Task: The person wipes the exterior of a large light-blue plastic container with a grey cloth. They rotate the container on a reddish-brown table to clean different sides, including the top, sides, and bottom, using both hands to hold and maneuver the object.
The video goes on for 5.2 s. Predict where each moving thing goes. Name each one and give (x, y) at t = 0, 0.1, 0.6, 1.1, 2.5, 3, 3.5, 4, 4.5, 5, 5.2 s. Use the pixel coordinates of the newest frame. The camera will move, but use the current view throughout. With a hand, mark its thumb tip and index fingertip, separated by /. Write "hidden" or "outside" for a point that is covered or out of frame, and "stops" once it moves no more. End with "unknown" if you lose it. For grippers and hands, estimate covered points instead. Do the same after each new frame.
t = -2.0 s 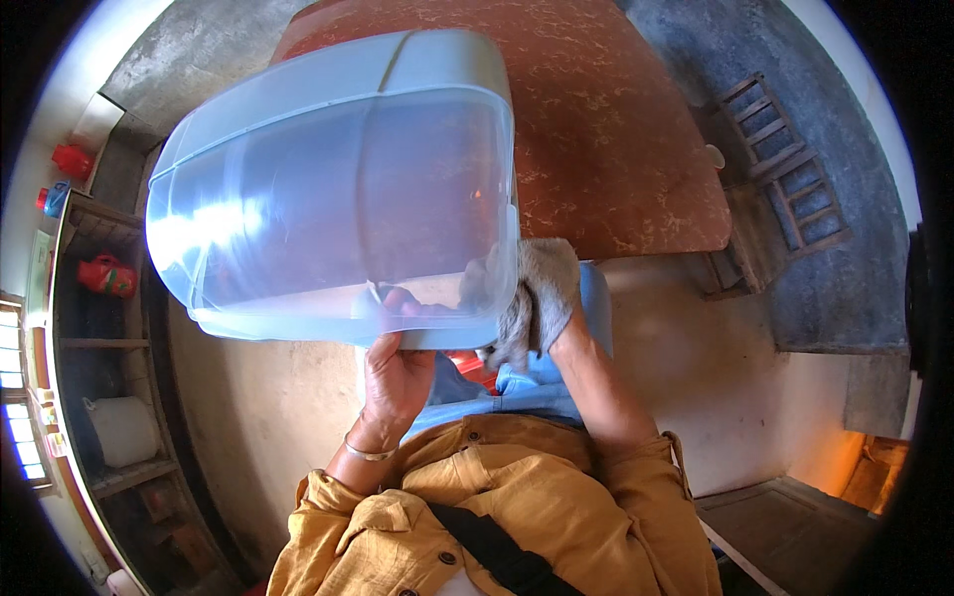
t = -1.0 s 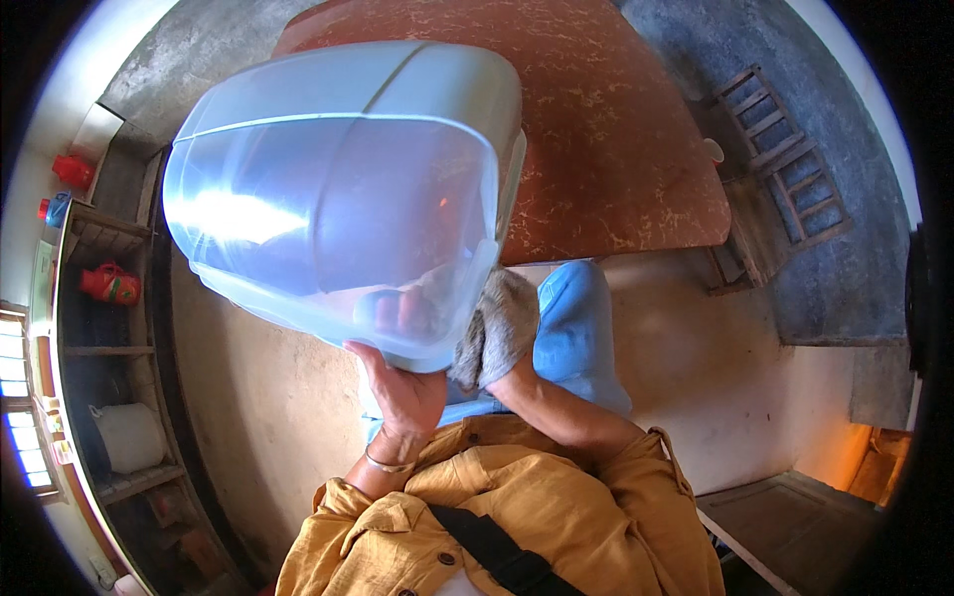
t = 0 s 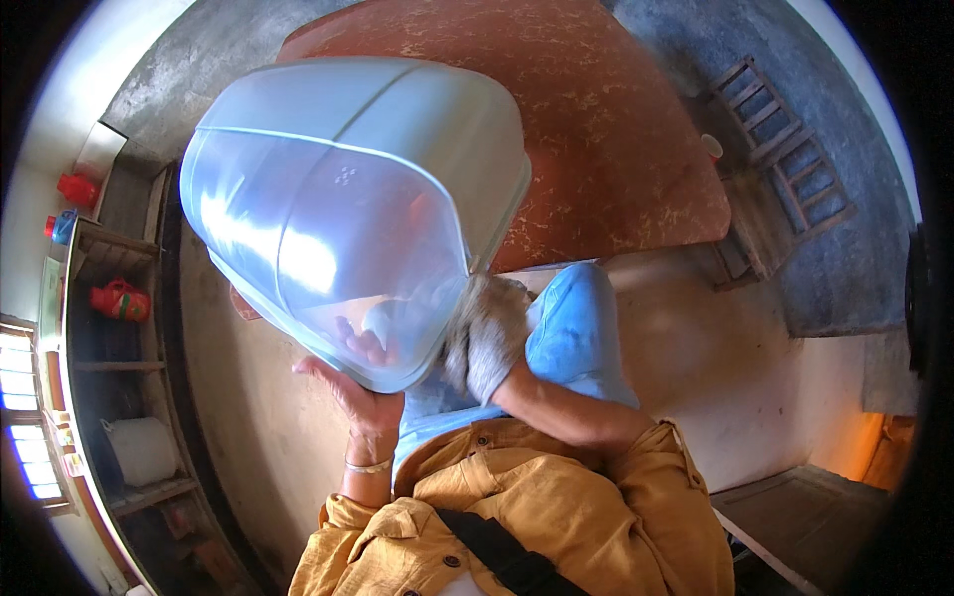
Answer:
large light-blue plastic container: (355, 212) (354, 208) (370, 202) (347, 195) (365, 148) (381, 122) (373, 107) (351, 123) (367, 124) stops
grey cloth: (487, 337) (489, 334) (527, 270) (488, 321) (381, 152) (419, 196) (373, 192) (396, 147) (366, 160) (370, 158) (377, 146)
left hand: (296, 362)/(334, 319) (304, 348)/(346, 310) (284, 348)/(323, 306) (368, 335)/(414, 289) (341, 238)/(383, 208) (384, 225)/(417, 199) (390, 232)/(400, 196) (348, 217)/(389, 180) (369, 211)/(384, 185) (368, 212)/(389, 181) (374, 215)/(396, 182)
right hand: (451, 283)/(450, 290) (446, 294)/(455, 301) (525, 203)/(504, 203) (446, 282)/(458, 289) (360, 186)/(314, 143) (398, 221)/(358, 198) (385, 212)/(350, 191) (359, 95)/(343, 72) (327, 106)/(322, 89) (346, 95)/(340, 84) (356, 79)/(348, 69)

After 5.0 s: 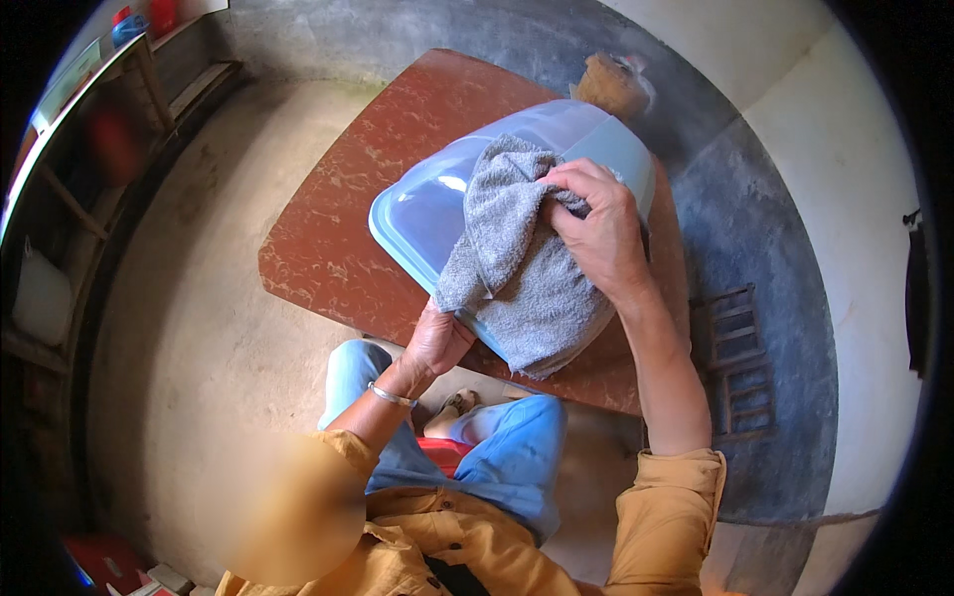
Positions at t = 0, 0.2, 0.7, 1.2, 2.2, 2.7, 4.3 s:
large light-blue plastic container: (507, 209) (513, 210) (524, 232) stops
grey cloth: (525, 256) (533, 251) (529, 287) (679, 225) (583, 205) (574, 201) (554, 231)
left hand: (458, 278)/(479, 261) (466, 286)/(487, 267) (468, 361)/(452, 386) (496, 250)/(481, 203) (522, 276)/(502, 189) (520, 276)/(502, 188) (527, 323)/(504, 200)
right hand: (545, 197)/(545, 184) (558, 191)/(558, 178) (564, 241)/(553, 219) (720, 191)/(695, 167) (546, 212)/(546, 196) (547, 213)/(548, 198) (537, 241)/(535, 224)

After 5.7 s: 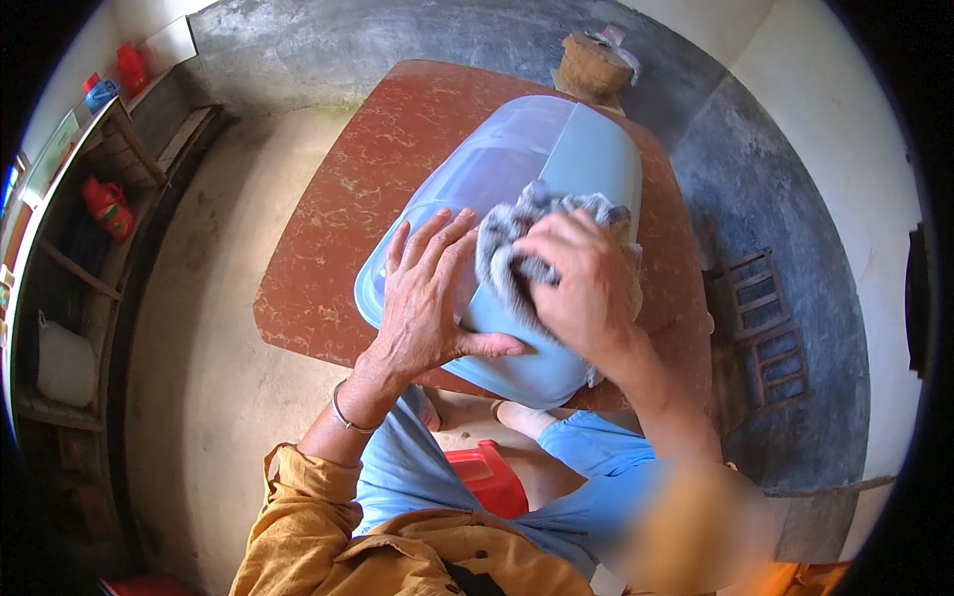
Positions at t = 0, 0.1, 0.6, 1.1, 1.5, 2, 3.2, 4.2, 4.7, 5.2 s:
grey cloth: (544, 250) (536, 267) (540, 250) (558, 217) (545, 273) (554, 211) (565, 172) (564, 174) (574, 157) (568, 170)
left hand: (520, 357)/(478, 226) (521, 358)/(477, 228) (521, 355)/(478, 228) (523, 354)/(482, 231) (522, 361)/(479, 234) (526, 364)/(533, 284) (540, 343)/(539, 296) (552, 351)/(540, 296) stops
right hand: (534, 268)/(523, 245) (532, 282)/(519, 258) (539, 261)/(523, 243) (568, 219)/(550, 198) (550, 277)/(530, 257) (552, 217)/(540, 202) (578, 166)/(565, 151) (558, 190)/(546, 173) (565, 150)/(560, 139) (563, 165)/(555, 152)

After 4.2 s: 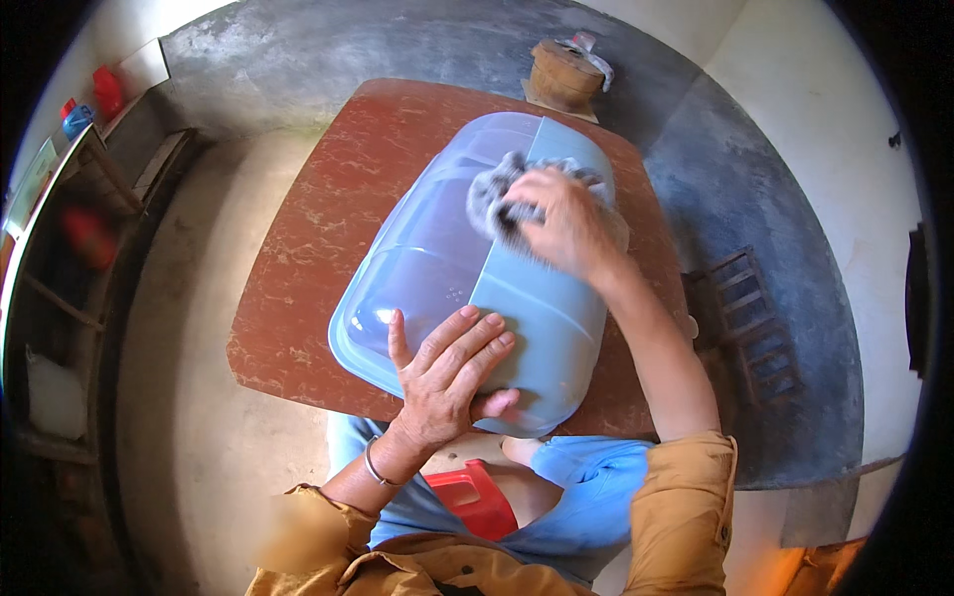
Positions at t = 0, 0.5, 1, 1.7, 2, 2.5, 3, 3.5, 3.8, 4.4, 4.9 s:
large light-blue plastic container: (477, 271) (477, 271) (477, 271) (492, 270) (485, 270) (493, 272) (498, 265) (477, 253) (479, 255) (475, 273) (472, 278)
grey cloth: (529, 200) (541, 179) (535, 194) (533, 251) (533, 229) (549, 266) (544, 375) (543, 362) (494, 394) (560, 274) (541, 229)
left hand: (522, 390)/(507, 334) (521, 385)/(510, 333) (522, 387)/(511, 335) (519, 384)/(498, 334) (516, 381)/(497, 332) (509, 381)/(488, 329) (490, 367)/(483, 323) (447, 338)/(445, 301) (433, 258)/(420, 242) (490, 346)/(480, 257) (492, 345)/(486, 260)
right hand: (524, 217)/(510, 200) (531, 172)/(525, 161) (528, 189)/(521, 176) (534, 251)/(515, 233) (516, 247)/(509, 232) (553, 294)/(542, 262) (495, 411)/(511, 376) (529, 347)/(526, 325) (444, 407)/(467, 373) (527, 241)/(534, 221) (506, 205)/(515, 203)

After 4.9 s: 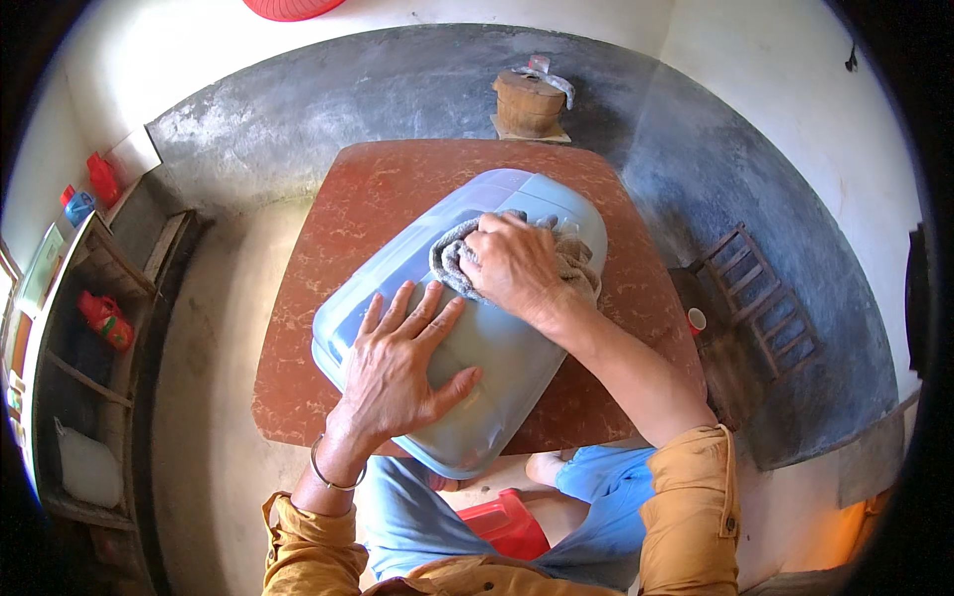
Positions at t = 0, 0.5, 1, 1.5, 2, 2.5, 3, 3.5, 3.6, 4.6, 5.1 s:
large light-blue plastic container: (459, 316) (453, 315) (451, 317) (449, 318) (455, 317) (458, 320) (467, 321) (472, 317) (478, 318) (478, 311) (410, 324)
grey cloth: (510, 259) (526, 248) (518, 250) (523, 247) (535, 242) (556, 234) (610, 293) (572, 243) (568, 247) (599, 292) (560, 368)
right hand: (473, 244)/(483, 241) (493, 222)/(500, 217) (484, 224)/(486, 216) (489, 221)/(495, 216) (502, 215)/(507, 209) (532, 199)/(539, 192) (614, 259)/(621, 237) (541, 199)/(545, 186) (544, 203)/(549, 190) (621, 240)/(599, 242) (549, 367)/(567, 331)

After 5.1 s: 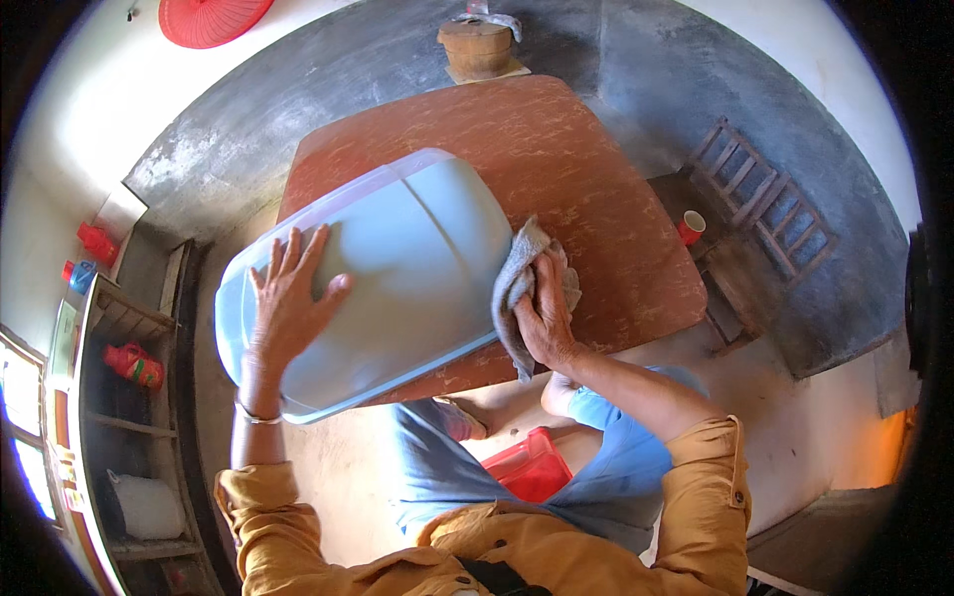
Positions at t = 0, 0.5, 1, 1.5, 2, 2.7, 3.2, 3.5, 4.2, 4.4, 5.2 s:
large light-blue plastic container: (367, 280) (363, 291) (358, 290) (364, 290) (370, 283) (374, 282) (380, 281) (378, 282) (386, 285) (390, 286) (367, 298)
grey cloth: (525, 291) (459, 247) (474, 253) (461, 263) (502, 314) (484, 246) (519, 273) (529, 293) (532, 337) (528, 336) (500, 358)
left hand: (346, 275)/(318, 229) (363, 277)/(324, 232) (369, 276)/(330, 228) (368, 276)/(328, 229) (363, 277)/(325, 230) stops
right hand: (513, 292)/(524, 252) (432, 226)/(436, 199) (459, 242)/(464, 220) (452, 248)/(459, 222) (499, 321)/(506, 301) (484, 172)/(457, 182) (514, 192)/(487, 208) (527, 228)/(511, 238) (501, 358)/(510, 352) (526, 330)/(535, 328) (510, 343)/(519, 338)

